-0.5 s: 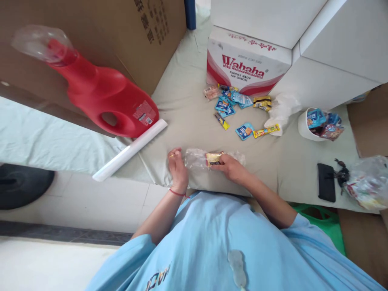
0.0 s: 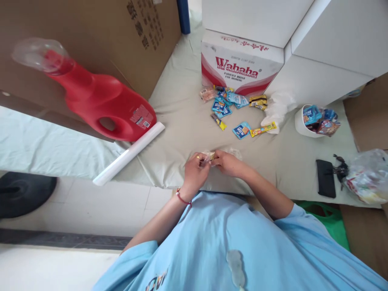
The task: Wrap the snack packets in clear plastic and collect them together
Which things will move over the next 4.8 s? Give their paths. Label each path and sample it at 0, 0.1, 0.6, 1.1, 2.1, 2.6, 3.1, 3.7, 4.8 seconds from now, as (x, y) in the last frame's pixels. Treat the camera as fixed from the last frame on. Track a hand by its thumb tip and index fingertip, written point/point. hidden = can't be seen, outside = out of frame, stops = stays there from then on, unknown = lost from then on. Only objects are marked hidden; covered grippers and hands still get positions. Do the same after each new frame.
pale yellow and brown snack packet: (210, 158) (210, 158) (209, 154) (204, 153) (224, 160) (279, 132) (324, 109) (328, 113) (328, 113)
clear plastic wrap sheet: (218, 155) (218, 153) (225, 158) (206, 155) (224, 163) (279, 133) (324, 109) (328, 113) (328, 113)
whitish translucent plastic piece: (271, 123) (271, 123) (271, 123) (271, 123) (271, 123) (271, 123) (271, 123) (271, 123) (282, 140)
long yellow snack packet: (264, 129) (264, 129) (264, 129) (264, 129) (264, 129) (264, 129) (264, 129) (264, 129) (260, 136)
left hand: (207, 162)/(208, 162) (212, 161)/(217, 159) (214, 168)/(220, 160) (212, 171)/(217, 169) (227, 162)/(222, 159) (209, 162)/(208, 160) (203, 170)/(206, 166) (205, 169)/(207, 167) (213, 164)/(216, 165)
right hand: (216, 165)/(209, 169) (217, 168)/(209, 169) (233, 157)/(232, 156) (205, 149)/(203, 152) (228, 162)/(223, 158) unknown

